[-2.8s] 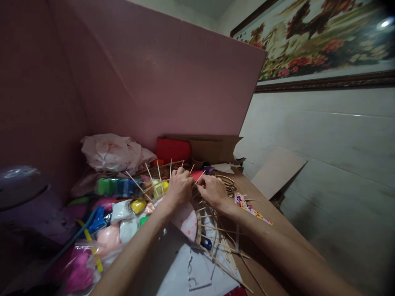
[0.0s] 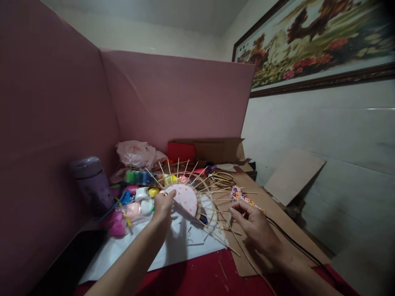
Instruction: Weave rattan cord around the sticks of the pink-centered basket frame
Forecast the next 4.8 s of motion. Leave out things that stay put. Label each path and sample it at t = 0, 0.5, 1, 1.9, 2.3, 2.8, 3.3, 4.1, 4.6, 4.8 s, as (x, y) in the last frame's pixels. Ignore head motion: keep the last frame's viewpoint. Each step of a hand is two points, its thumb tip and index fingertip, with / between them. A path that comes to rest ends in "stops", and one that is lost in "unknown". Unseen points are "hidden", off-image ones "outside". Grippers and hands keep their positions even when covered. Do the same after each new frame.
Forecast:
pink-centered basket frame with sticks: (187, 198) (186, 190) (175, 195) (168, 197) (169, 196) (165, 195) (165, 193) (166, 193) (167, 195) (169, 196)
rattan weaving cord: (232, 220) (247, 225) (218, 221) (201, 224) (203, 222) (208, 223) (222, 225) (234, 228) (216, 234) (203, 237)
left hand: (178, 192)/(174, 192) (182, 191)/(179, 188) (169, 192)/(172, 184) (164, 193)/(167, 189) (164, 193)/(167, 189) (161, 192)/(163, 185) (159, 191)/(163, 185) (161, 192)/(163, 184) (162, 192)/(165, 186) (164, 193)/(167, 187)
right hand: (231, 208)/(231, 217) (249, 227)/(251, 238) (228, 221)/(219, 227) (199, 229)/(202, 232) (203, 230)/(205, 236) (210, 230)/(209, 234) (227, 234)/(226, 234) (242, 234)/(236, 238) (222, 245)/(217, 244) (208, 251)/(203, 254)

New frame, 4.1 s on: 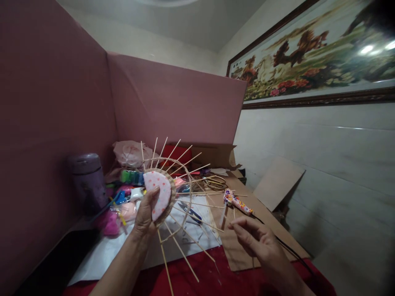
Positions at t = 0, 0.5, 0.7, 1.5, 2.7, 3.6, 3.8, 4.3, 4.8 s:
pink-centered basket frame with sticks: (165, 192) (165, 194) (167, 195) (171, 195) (171, 193) (171, 194) (172, 195) (173, 197) (174, 198)
rattan weaving cord: (230, 222) (213, 229) (200, 233) (200, 230) (249, 206) (245, 222) (235, 224) (204, 230) (201, 236)
left hand: (160, 190)/(162, 183) (161, 191)/(163, 185) (163, 192)/(166, 186) (168, 193)/(171, 188) (168, 192)/(171, 188) (168, 192)/(170, 186) (169, 193)/(172, 188) (171, 194)/(174, 188) (172, 194)/(175, 190)
right hand: (236, 226)/(231, 232) (218, 239)/(213, 239) (205, 245)/(200, 249) (204, 246)/(199, 248) (264, 219)/(262, 221) (255, 233)/(256, 241) (243, 238)/(239, 244) (211, 258)/(208, 265) (205, 263)/(202, 272)

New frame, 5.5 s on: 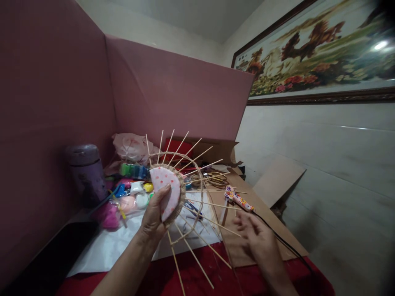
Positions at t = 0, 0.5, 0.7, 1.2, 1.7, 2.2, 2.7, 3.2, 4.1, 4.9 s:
rattan weaving cord: (215, 217) (209, 199) (209, 196) (210, 193) (208, 192) (210, 237) (212, 235) (213, 223) (221, 220) (221, 219)
floral hot glue gun: (238, 199) (238, 199) (238, 199) (238, 199) (238, 199) (234, 195) (243, 191) (274, 187) (231, 191) (231, 190)
right hand: (241, 217)/(236, 217) (213, 201)/(213, 204) (212, 198)/(211, 202) (214, 196)/(213, 201) (215, 200)/(211, 198) (240, 196)/(238, 193) (245, 192)/(242, 190) (265, 203)/(267, 214) (226, 194)/(229, 207) (224, 192)/(228, 208)

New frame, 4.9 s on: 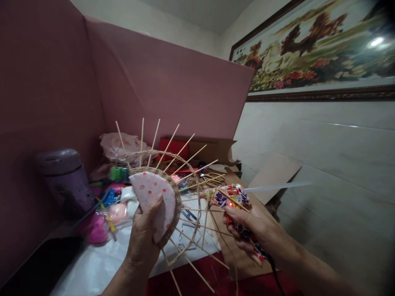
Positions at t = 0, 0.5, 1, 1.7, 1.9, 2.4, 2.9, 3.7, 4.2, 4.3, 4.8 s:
pink-centered basket frame with sticks: (165, 200) (165, 201) (165, 201) (165, 202) (165, 202) (163, 201) (154, 199) (163, 202) stops
rattan weaving cord: (222, 237) (220, 237) (220, 238) (220, 238) (220, 237) (215, 233) (210, 233) (205, 202) (199, 196) stops
floral hot glue gun: (232, 201) hidden hidden (235, 200) (234, 200) (284, 177) (240, 198) (243, 209) stops
left hand: (165, 199)/(163, 190) (165, 199)/(163, 192) (165, 199)/(164, 192) (165, 199)/(164, 192) (164, 199)/(164, 193) (162, 197)/(161, 192) (152, 193)/(149, 187) (162, 197)/(157, 192) stops

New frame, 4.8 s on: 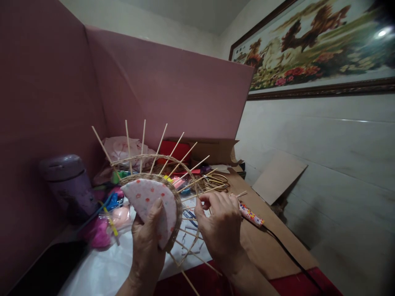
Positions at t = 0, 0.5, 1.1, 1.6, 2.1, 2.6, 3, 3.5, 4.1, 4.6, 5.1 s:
rattan weaving cord: (199, 198) (198, 197) (199, 197) (198, 196) (198, 196) (198, 196) (199, 196) (198, 196) (197, 196) (197, 198) (210, 220)
right hand: (202, 199)/(201, 204) (203, 199)/(201, 205) (204, 200)/(202, 205) (200, 199)/(199, 203) (202, 198)/(200, 204) (202, 199)/(201, 204) (201, 198)/(201, 203) (200, 199)/(200, 204) (200, 201)/(198, 203) (200, 204)/(197, 202) (217, 204)/(216, 208)

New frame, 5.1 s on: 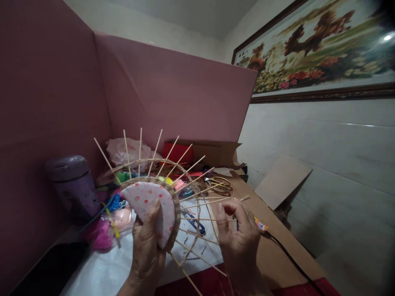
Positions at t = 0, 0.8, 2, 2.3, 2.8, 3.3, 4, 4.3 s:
rattan weaving cord: (212, 224) (211, 222) (238, 212) (226, 234) (205, 241) (204, 247) (206, 204) (214, 224)
left hand: (161, 203)/(157, 197) (158, 201)/(155, 196) (157, 202)/(155, 196) (159, 202)/(156, 196) (165, 207)/(161, 199) (165, 208)/(161, 200) (169, 209)/(166, 200) (165, 208)/(160, 199)
right hand: (219, 208)/(218, 211) (213, 226)/(211, 223) (246, 217)/(244, 216) (230, 241)/(228, 249) (209, 256)/(206, 261) (214, 260)/(211, 266) (217, 213)/(202, 199) (220, 220)/(216, 221)

